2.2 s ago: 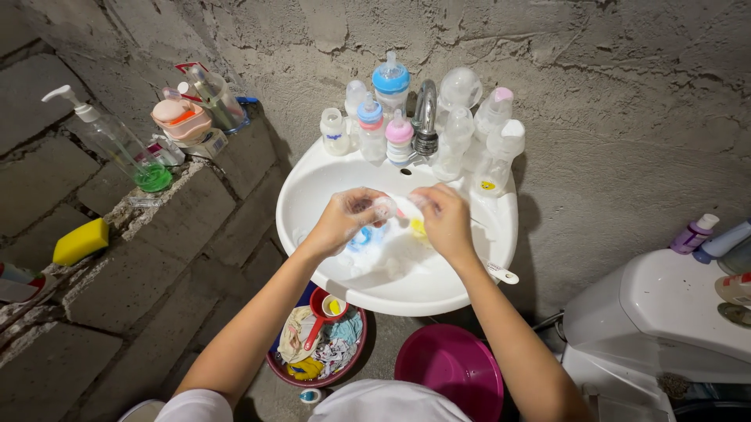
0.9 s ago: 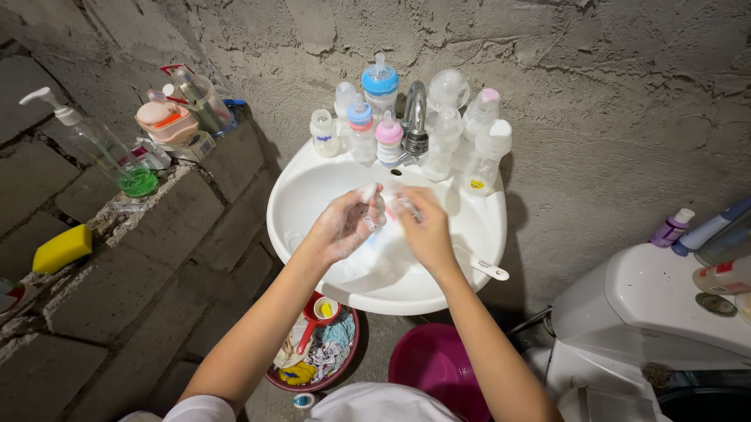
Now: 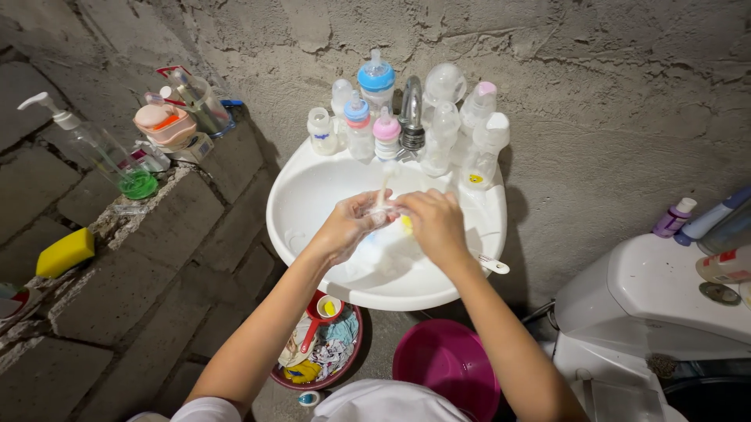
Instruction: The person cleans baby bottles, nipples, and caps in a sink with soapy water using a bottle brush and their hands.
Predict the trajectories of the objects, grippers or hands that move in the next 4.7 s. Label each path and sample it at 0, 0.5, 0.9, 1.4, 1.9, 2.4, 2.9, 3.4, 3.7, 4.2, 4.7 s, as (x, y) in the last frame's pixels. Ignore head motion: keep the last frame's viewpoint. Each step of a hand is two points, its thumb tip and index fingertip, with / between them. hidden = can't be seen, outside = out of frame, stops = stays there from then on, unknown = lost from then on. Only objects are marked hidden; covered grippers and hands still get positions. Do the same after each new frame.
clear bottle nipple with straw: (380, 211) (379, 211) (371, 207) (371, 210) (367, 211) (369, 210) (366, 207) (368, 212) (369, 206) (369, 197) (361, 197)
thin wire straw brush: (427, 209) (430, 213) (422, 211) (423, 213) (420, 203) (420, 202) (419, 200) (420, 201) (420, 204) (417, 198) (435, 181)
left hand: (385, 217)/(389, 196) (380, 217)/(381, 183) (369, 200)/(378, 189) (388, 216)/(383, 205) (379, 218)/(380, 197) (381, 217)/(384, 197) (377, 214)/(375, 201) (387, 221)/(381, 203) (378, 210)/(383, 200) (375, 201)/(379, 182) (368, 201)/(371, 188)
right hand: (407, 211)/(399, 203) (410, 215)/(403, 210) (409, 208)/(406, 203) (397, 209)/(384, 203) (418, 204)/(405, 196) (398, 209)/(386, 202) (399, 208)/(382, 201) (404, 204)/(391, 197) (400, 207)/(391, 200) (390, 195)/(386, 187) (403, 183)/(393, 180)

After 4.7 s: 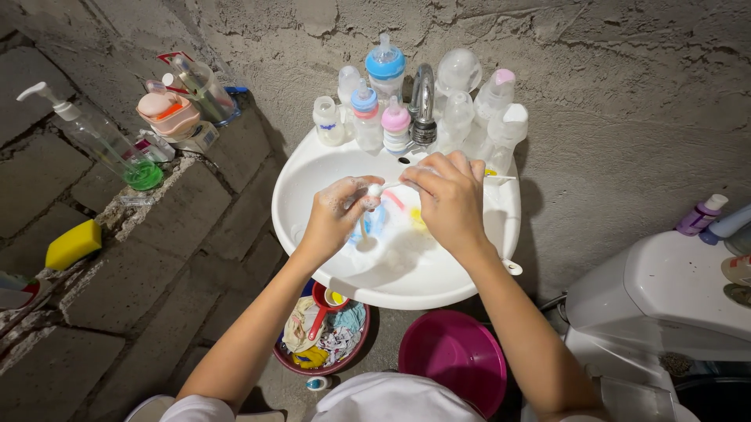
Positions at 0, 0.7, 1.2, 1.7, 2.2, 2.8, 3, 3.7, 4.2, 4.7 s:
clear bottle nipple with straw: (370, 196) (366, 203) (367, 203) (369, 204) (371, 200) (372, 204) (351, 207) (339, 203) (320, 113) (312, 59)
thin wire straw brush: (448, 181) (416, 176) (430, 172) (435, 201) (437, 186) (432, 206) (441, 199) (397, 212) (368, 181) (353, 131)
left hand: (376, 200)/(380, 185) (373, 210)/(375, 194) (371, 204)/(370, 210) (365, 214)/(367, 213) (362, 210)/(367, 206) (372, 213)/(375, 206) (344, 210)/(344, 207) (346, 202)/(347, 208) (313, 111)/(324, 105) (309, 56)/(312, 56)
right hand: (415, 182)/(404, 178) (413, 186)/(406, 189) (428, 178)/(422, 177) (414, 201)/(416, 200) (456, 180)/(445, 180) (434, 207)/(434, 208) (477, 204)/(470, 201) (372, 211)/(372, 205) (340, 155)/(328, 156) (319, 109)/(315, 93)

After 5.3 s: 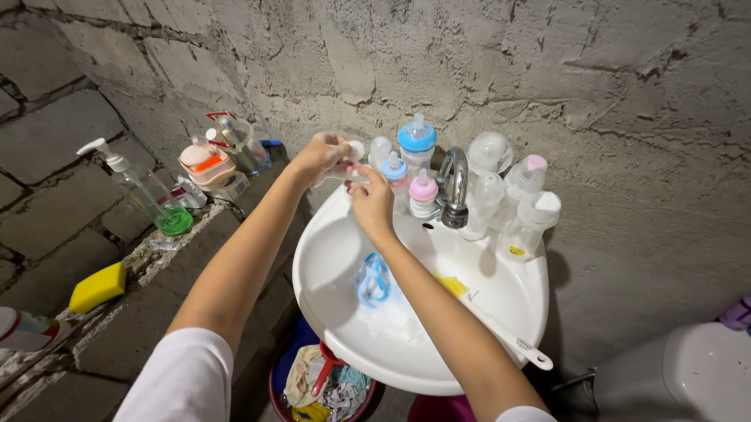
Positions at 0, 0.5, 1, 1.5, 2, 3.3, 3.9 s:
clear bottle nipple with straw: (353, 151) (357, 181) stops
clear bottle nipple with straw: hidden hidden (401, 324) (381, 304) (397, 301) (386, 289) (388, 287)
thin wire straw brush: (378, 207) (402, 232) (429, 260) (463, 294) (465, 295) (453, 326) (454, 303)
left hand: (351, 149)/(351, 148) (404, 270)/(408, 267) (392, 340)/(416, 328) (394, 323)/(395, 301) (402, 303)/(401, 270) (383, 301)/(392, 274) (387, 302)/(396, 274)
right hand: (361, 188)/(358, 168) (456, 323)/(454, 311) (437, 348)/(434, 345) (423, 304)/(412, 298) (432, 312)/(414, 304) (424, 331)/(421, 327) (414, 304)/(406, 299)

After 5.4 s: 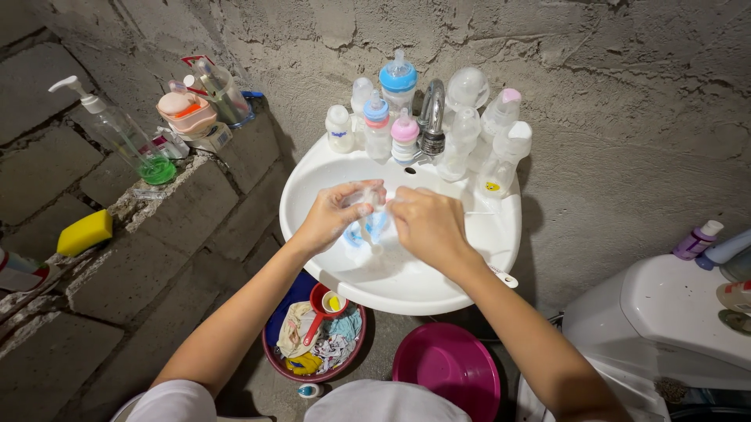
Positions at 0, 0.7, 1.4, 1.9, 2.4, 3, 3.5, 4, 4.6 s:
clear bottle nipple with straw: (370, 198) (379, 206) (381, 204) (386, 196) (386, 185) (378, 140) (389, 147) (389, 161) (389, 180)
thin wire straw brush: (432, 209) (433, 214) (434, 222) (430, 222) (430, 218) (425, 169) (429, 150) (428, 180) (443, 196)
left hand: (374, 209)/(381, 183) (382, 214)/(388, 193) (383, 207)/(383, 190) (387, 200)/(386, 191) (386, 190)/(388, 175) (377, 142)/(376, 131) (389, 150)/(391, 140) (389, 159)/(395, 154) (393, 188)/(385, 166)
right hand: (397, 210)/(392, 208) (408, 208)/(401, 202) (408, 207)/(401, 195) (409, 207)/(396, 188) (411, 204)/(400, 179) (395, 158)/(394, 146) (418, 144)/(403, 118) (414, 170)/(398, 141) (423, 179)/(416, 168)

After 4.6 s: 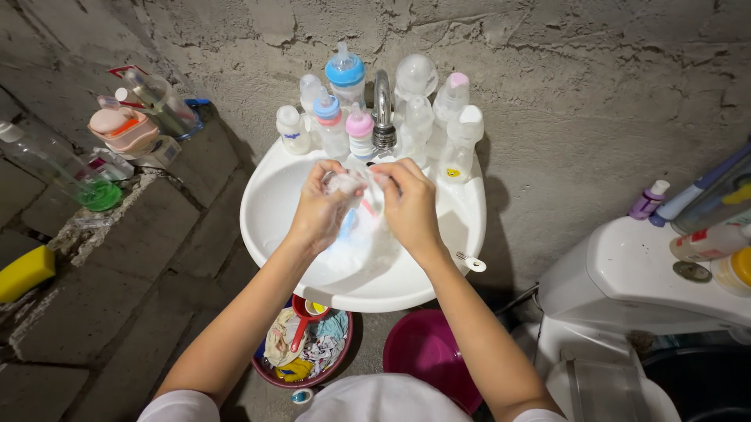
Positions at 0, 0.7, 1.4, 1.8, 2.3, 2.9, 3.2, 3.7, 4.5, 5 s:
clear bottle nipple with straw: (347, 184) (343, 194) (349, 203) (349, 202) (345, 203) (339, 203) (342, 206) (339, 203) (337, 200) (315, 189)
thin wire straw brush: (401, 195) (396, 214) (402, 223) (403, 214) (399, 211) (402, 206) (399, 201) (412, 203) (391, 197) (345, 170)
left hand: (352, 191)/(341, 170) (349, 195)/(351, 177) (357, 216)/(354, 194) (347, 199)/(356, 177) (342, 195)/(363, 186) (338, 204)/(354, 186) (335, 208)/(356, 191) (331, 210)/(347, 186) (340, 212)/(346, 184) (313, 200)/(332, 198)
right hand: (379, 180)/(371, 169) (375, 203)/(366, 189) (374, 203)/(369, 195) (375, 212)/(366, 197) (377, 221)/(370, 210) (367, 214)/(355, 206) (362, 211)/(350, 197) (367, 206)/(355, 191) (356, 208)/(348, 200) (334, 196)/(337, 178)

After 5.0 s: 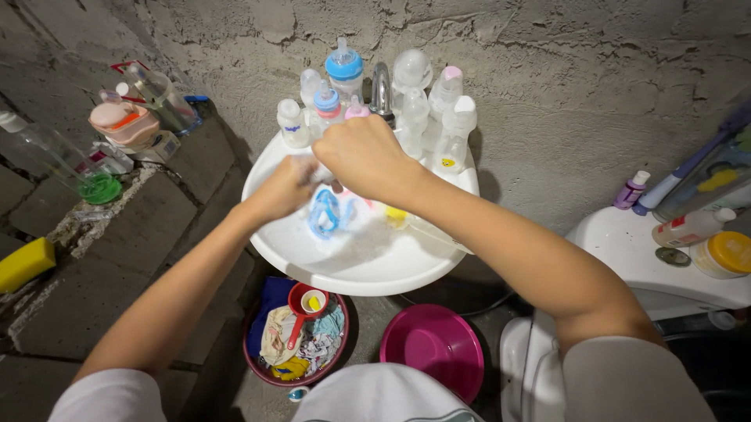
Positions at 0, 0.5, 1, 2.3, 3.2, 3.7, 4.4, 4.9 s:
clear bottle nipple with straw: (322, 173) (337, 156) (354, 169) (361, 207) (379, 214) (358, 187) (339, 179) (328, 178)
thin wire straw brush: (352, 152) (375, 134) (385, 145) hidden (410, 211) (410, 150) (387, 195) (382, 194)
left hand: (320, 184)/(338, 182) (333, 170)/(346, 160) (354, 185)/(366, 176) (352, 175)/(367, 183) (389, 208)/(392, 213) (366, 186)/(377, 176) (344, 182)/(349, 169) (334, 178)/(331, 169)
right hand: (342, 177)/(344, 160) (360, 146)/(353, 145) (356, 156)/(355, 149) (375, 279)/(364, 271) (390, 200)/(390, 199) (420, 141)/(412, 141) (364, 177)/(358, 169) (360, 184)/(349, 171)

